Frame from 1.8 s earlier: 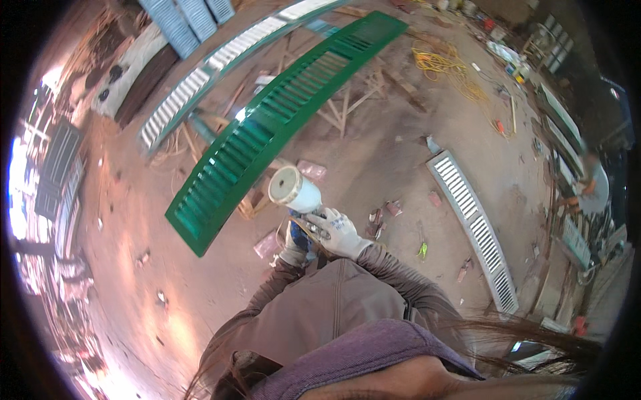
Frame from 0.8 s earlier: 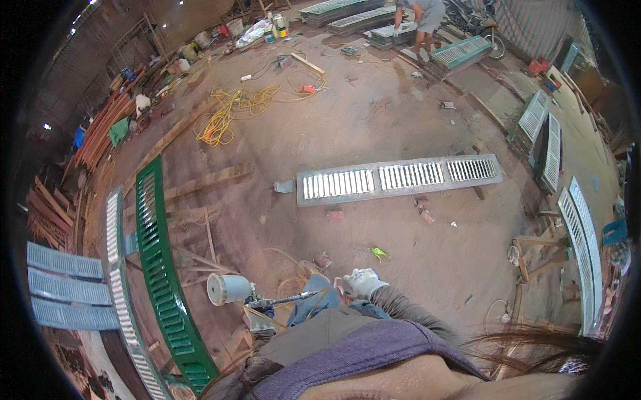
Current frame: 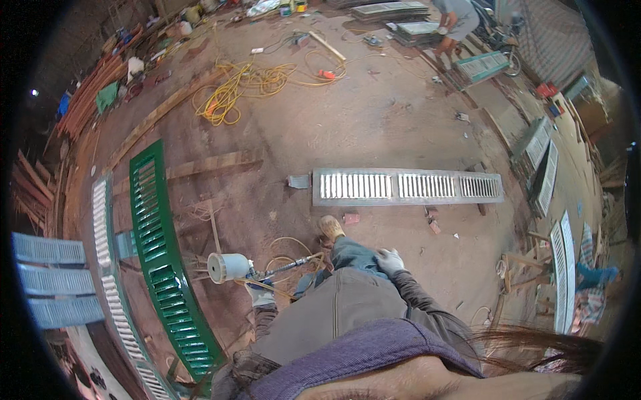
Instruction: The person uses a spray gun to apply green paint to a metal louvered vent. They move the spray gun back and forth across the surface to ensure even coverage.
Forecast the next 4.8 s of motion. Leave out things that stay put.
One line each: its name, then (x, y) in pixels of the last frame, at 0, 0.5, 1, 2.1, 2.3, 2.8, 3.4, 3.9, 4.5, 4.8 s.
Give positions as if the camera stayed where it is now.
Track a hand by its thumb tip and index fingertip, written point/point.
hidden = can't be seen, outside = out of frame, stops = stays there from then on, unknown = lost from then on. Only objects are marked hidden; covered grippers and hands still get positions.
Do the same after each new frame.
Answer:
paint spray gun with white cup: (246, 272) (229, 245) (232, 219) (198, 153) (197, 138) (200, 99) (224, 72) (221, 79) (207, 101) (190, 109)
thin tan air hose: (268, 287) (250, 253) (249, 228) (210, 164) (211, 145) (206, 105) (210, 81) (228, 94) (210, 130) (209, 130)
left hand: (247, 273)/(252, 271) (232, 242)/(232, 235) (226, 223)/(234, 220) (195, 156)/(200, 156) (196, 138)/(200, 136) (215, 88)/(219, 88) (236, 67)/(239, 69) (217, 84)/(220, 83) (215, 106)/(216, 105) (199, 112)/(200, 112)
right hand: (375, 257)/(377, 250) (380, 233)/(383, 235) (344, 69)/(343, 68) (233, 40)/(233, 30) (264, 72)/(269, 72) (253, 71)/(256, 70) (266, 94)/(269, 95) (261, 77)/(267, 77) (247, 66)/(243, 68) (214, 73)/(209, 77)

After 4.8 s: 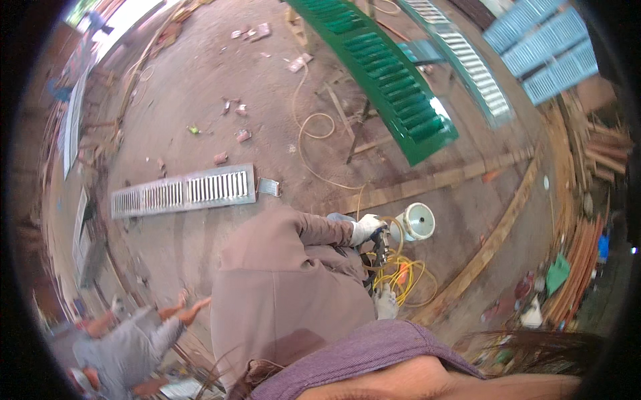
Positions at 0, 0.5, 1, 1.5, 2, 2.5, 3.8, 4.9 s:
paint spray gun with white cup: (399, 231) (374, 198) (367, 200) (381, 215) (367, 215) (374, 211) (496, 160) (517, 174)
thin tan air hose: (359, 203) (352, 181) (372, 188) (379, 235) (368, 235) (376, 232) (360, 233) (348, 222)
left hand: (382, 228)/(382, 229) (360, 196)/(363, 198) (360, 206)/(365, 204) (370, 224)/(375, 224) (360, 222)/(362, 219) (383, 224)/(378, 214) (339, 223)/(339, 217) (384, 236)/(377, 234)
right hand: (375, 290)/(385, 285) (386, 234)/(390, 225) (420, 218)/(415, 205) (424, 222)/(415, 211) (405, 237)/(392, 223) (395, 234)/(389, 214) (490, 177)/(487, 166) (506, 185)/(511, 172)

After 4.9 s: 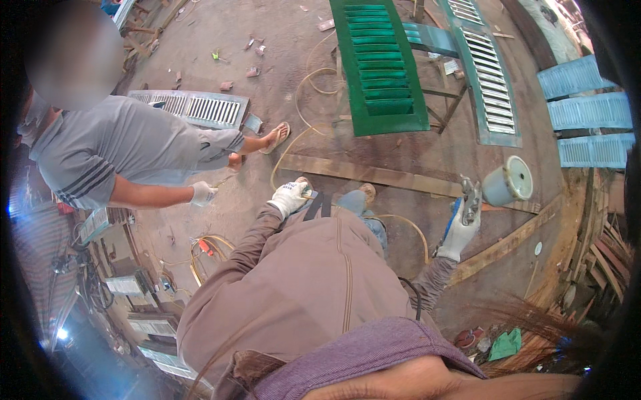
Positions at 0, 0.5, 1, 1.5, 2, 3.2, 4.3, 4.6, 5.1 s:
paint spray gun with white cup: (481, 193) (476, 187) (434, 178) (413, 162) (380, 167) (437, 152) (471, 131) (443, 122) (470, 111)
thin tan air hose: (279, 166) (281, 165) (284, 178) (281, 185) (279, 181) (271, 174) (272, 179) (271, 178) (262, 173)
left hand: (308, 195)/(305, 191) (314, 195)/(309, 191) (312, 199)/(310, 197) (313, 203)/(314, 200) (310, 200)/(312, 195) (296, 199)/(297, 196) (300, 205)/(300, 200) (299, 202)/(299, 197) (293, 194)/(292, 190)
right hand: (460, 198)/(474, 187) (456, 198)/(468, 183) (420, 189)/(427, 170) (400, 178)/(401, 159) (368, 190)/(366, 170) (422, 170)/(430, 155) (452, 137)/(461, 125) (430, 134)/(434, 123) (449, 115)/(459, 107)

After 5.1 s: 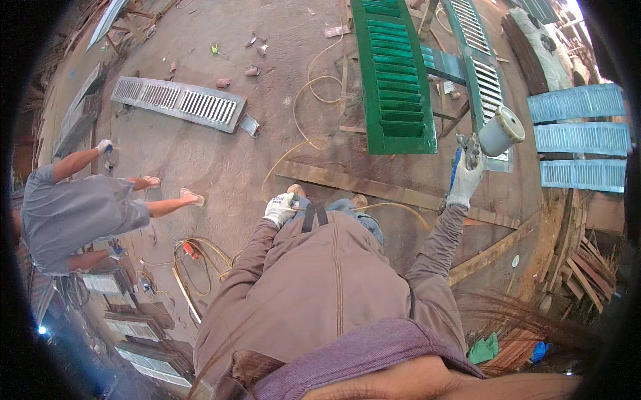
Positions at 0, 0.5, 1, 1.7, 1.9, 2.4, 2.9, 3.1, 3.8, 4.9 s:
paint spray gun with white cup: (481, 145) (461, 129) (443, 118) (442, 98) (457, 100) (444, 80) (449, 72) (441, 60) (437, 48) (449, 43)
thin tan air hose: (265, 181) (253, 170) (245, 162) (251, 174) (241, 151) (320, 129) (312, 104) (314, 103) (312, 93) (312, 85)
left hand: (296, 205)/(295, 201) (284, 192)/(282, 186) (268, 186)/(267, 181) (243, 158)/(243, 155) (230, 133)/(227, 129) (275, 111)/(278, 104) (285, 79)/(285, 73) (286, 77)/(288, 71) (290, 57)/(290, 55) (291, 57)/(291, 54)
right hand: (462, 147)/(471, 140) (446, 135)/(450, 131) (428, 123)/(429, 118) (428, 103)/(431, 103) (441, 102)/(444, 102) (432, 87)/(435, 88) (436, 80)/(439, 77) (428, 68)/(432, 60) (427, 57)/(429, 57) (434, 50)/(440, 50)

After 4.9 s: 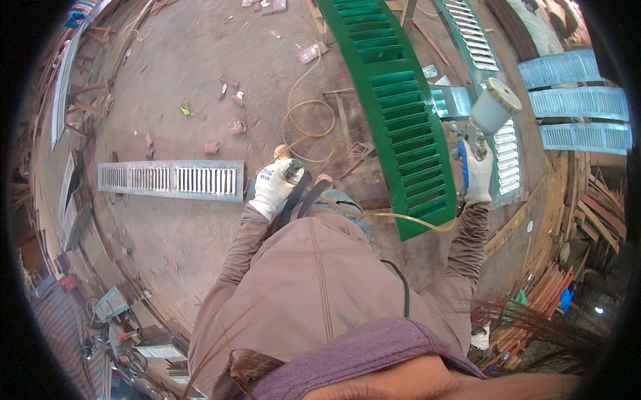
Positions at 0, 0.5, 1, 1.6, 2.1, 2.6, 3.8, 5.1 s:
paint spray gun with white cup: (480, 127) (488, 125) (486, 114) (475, 90) (468, 73) (458, 57) (417, 25) outside
thin tan air hose: (339, 207) (335, 204) (329, 201) (323, 186) (314, 166) (294, 148) (290, 93) (281, 54)
left hand: (301, 173)/(299, 166) (299, 175)/(296, 166) (293, 170)/(290, 160) (285, 156)/(283, 146) (278, 139)/(276, 130) (259, 125)/(258, 117) (267, 73)/(269, 65) (258, 38)/(259, 32)
right hand: (464, 141)/(467, 134) (470, 134)/(475, 127) (467, 122)/(474, 113) (458, 101)/(465, 93) (449, 82)/(456, 78) (434, 65)/(443, 62) (408, 33)/(416, 33) (398, 6)/(410, 8)

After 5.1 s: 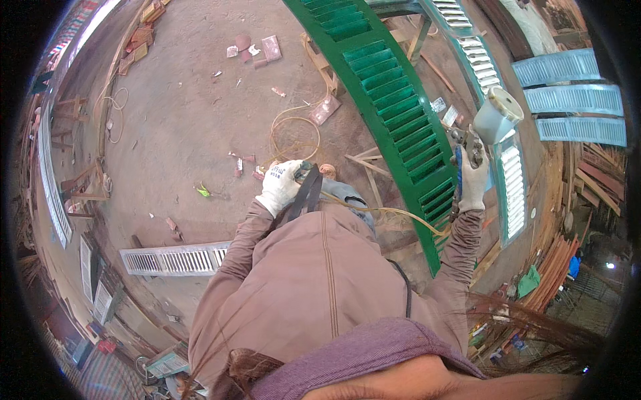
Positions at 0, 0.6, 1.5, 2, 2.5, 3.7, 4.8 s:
paint spray gun with white cup: (480, 135) (466, 113) (464, 90) (461, 85) (441, 72) (443, 58) (419, 20)
thin tan air hose: (345, 203) (367, 197) (333, 188) (335, 190) (333, 185) (288, 170) (299, 101)
left hand: (310, 180)/(306, 167) (305, 170)/(306, 162) (297, 177)/(293, 167) (299, 181)/(293, 170) (299, 174)/(293, 164) (257, 160)/(253, 152) (271, 77)/(271, 73)
right hand: (459, 147)/(466, 138) (452, 129)/(457, 115) (447, 101)/(451, 87) (442, 92)/(449, 81) (430, 83)/(432, 75) (420, 59)/(429, 53) (398, 32)/(408, 27)

